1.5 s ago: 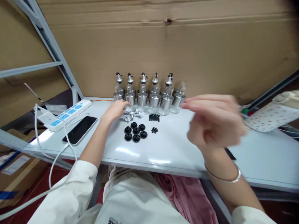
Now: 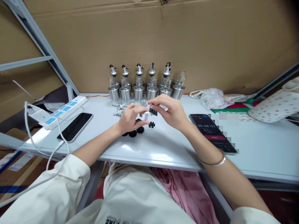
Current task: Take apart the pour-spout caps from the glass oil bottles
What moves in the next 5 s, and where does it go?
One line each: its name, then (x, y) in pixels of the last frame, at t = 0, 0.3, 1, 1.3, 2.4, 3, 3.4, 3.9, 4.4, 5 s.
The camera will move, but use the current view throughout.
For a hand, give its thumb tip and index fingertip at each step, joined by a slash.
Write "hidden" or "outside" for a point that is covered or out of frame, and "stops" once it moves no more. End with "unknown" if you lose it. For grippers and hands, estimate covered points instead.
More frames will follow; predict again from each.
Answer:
silver pour spout body: (147, 113) (153, 118) (150, 114) (149, 113) (152, 115) (151, 117) (151, 117) (152, 116) (156, 107) (157, 106)
small black spout plug: hidden hidden (154, 123) (155, 123) (158, 108) (159, 110) (159, 112) (157, 110) hidden hidden
left hand: (150, 124)/(148, 110) (154, 127)/(154, 116) (150, 125)/(152, 114) (150, 124)/(151, 113) (150, 125)/(155, 114) (148, 129)/(154, 116) (148, 130)/(154, 117) (151, 128)/(153, 115) (129, 105)/(130, 105) (142, 117)/(138, 119)
right hand: (152, 105)/(147, 106) (156, 108)/(154, 108) (157, 125)/(156, 126) (159, 123)/(157, 125) (159, 109)/(158, 107) (161, 109)/(161, 110) (161, 109)/(148, 111) (156, 106)/(149, 110) (159, 93)/(154, 103) (159, 93)/(154, 103)

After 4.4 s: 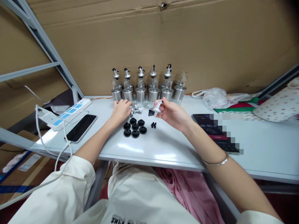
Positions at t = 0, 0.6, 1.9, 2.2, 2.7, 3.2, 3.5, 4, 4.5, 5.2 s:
silver pour spout body: (157, 108) (158, 107) (155, 106) (156, 106) (154, 108) (152, 113) (152, 114) stops
round black stopper base: (141, 123) (142, 123) (151, 110) (151, 112) (149, 112) (148, 118) (148, 119) (148, 119) (146, 116) (143, 120)
left hand: (132, 107)/(132, 107) (144, 118)/(140, 120) (145, 113)/(146, 111) (146, 116)/(152, 109) (144, 115)/(149, 107) (144, 121)/(153, 112) (144, 121)/(152, 113) (143, 121)/(151, 115) (142, 117)/(152, 110) (147, 123)/(147, 124)
right hand: (160, 94)/(156, 104) (161, 95)/(155, 104) (160, 100)/(155, 102) (159, 101)/(154, 103) (159, 101)/(153, 104) (156, 106)/(152, 111) (155, 107)/(151, 112) (154, 108)/(151, 112) (156, 109)/(152, 109) (151, 116)/(152, 114)

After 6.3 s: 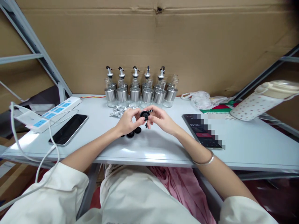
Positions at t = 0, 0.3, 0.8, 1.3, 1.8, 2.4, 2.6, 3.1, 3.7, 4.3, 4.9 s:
small black spout plug: hidden hidden hidden hidden hidden hidden hidden (143, 103) (143, 103) (146, 105) (148, 108)
black spout flip lever: hidden hidden hidden hidden hidden hidden hidden hidden (153, 113) (154, 117) (154, 107)
left hand: (145, 117)/(140, 122) (145, 119)/(141, 124) (145, 121)/(141, 126) (145, 121)/(142, 126) (143, 123)/(141, 127) (143, 122)/(138, 125) (143, 119)/(141, 115) (146, 119)/(148, 112) (144, 119)/(146, 113) (144, 119)/(148, 113) (145, 120)/(148, 116)
right hand: (147, 118)/(144, 113) (147, 120)/(144, 115) (148, 121)/(144, 116) (149, 121)/(145, 115) (149, 124)/(145, 118) (147, 124)/(145, 117) (147, 118)/(151, 110) (147, 114)/(146, 112) (160, 118)/(155, 116) (156, 119)/(154, 116) (154, 107)/(154, 105)

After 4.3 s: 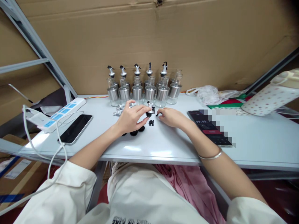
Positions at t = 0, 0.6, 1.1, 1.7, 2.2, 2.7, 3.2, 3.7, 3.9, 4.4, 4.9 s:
silver pour spout body: (149, 110) (152, 111) (152, 112) (152, 112) (151, 112) (150, 113) (152, 116) (154, 118) stops
round black stopper base: (149, 114) (150, 116) (150, 117) (150, 117) (150, 118) (150, 120) (151, 122) (153, 124) (153, 124) (151, 123) (152, 125)
black spout flip lever: (157, 114) (157, 104) (155, 105) (155, 106) (154, 106) (152, 106) (155, 110) (157, 113) (157, 112) (154, 109) (156, 112)
left hand: (147, 117)/(151, 111) (148, 118)/(150, 114) (148, 118)/(151, 114) (147, 119)/(149, 113) (146, 118)/(147, 114) (146, 121)/(147, 114) (147, 123)/(147, 117) (149, 124)/(149, 120) (148, 123)/(150, 119) (148, 123)/(148, 119) (150, 124)/(147, 120)
right hand: (160, 117)/(157, 114) (157, 104)/(156, 102) (157, 104)/(156, 103) (157, 106)/(155, 104) (155, 107)/(152, 105) (150, 106)/(147, 112) (151, 106)/(147, 114) (150, 108)/(149, 118) (151, 109)/(150, 117) (151, 103)/(148, 118) (148, 107)/(148, 117)

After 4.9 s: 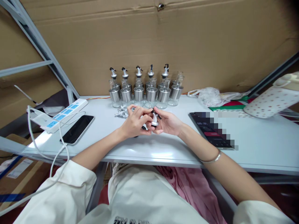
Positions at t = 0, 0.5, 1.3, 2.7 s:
round black stopper base: (153, 127) (156, 122) (156, 115) hidden
left hand: (151, 125)/(148, 122) (150, 121)/(153, 118) (147, 117)/(154, 116) (144, 114)/(148, 112)
right hand: (150, 108)/(150, 119) (155, 106)/(153, 114) (155, 108)/(152, 104) (176, 72)/(177, 70)

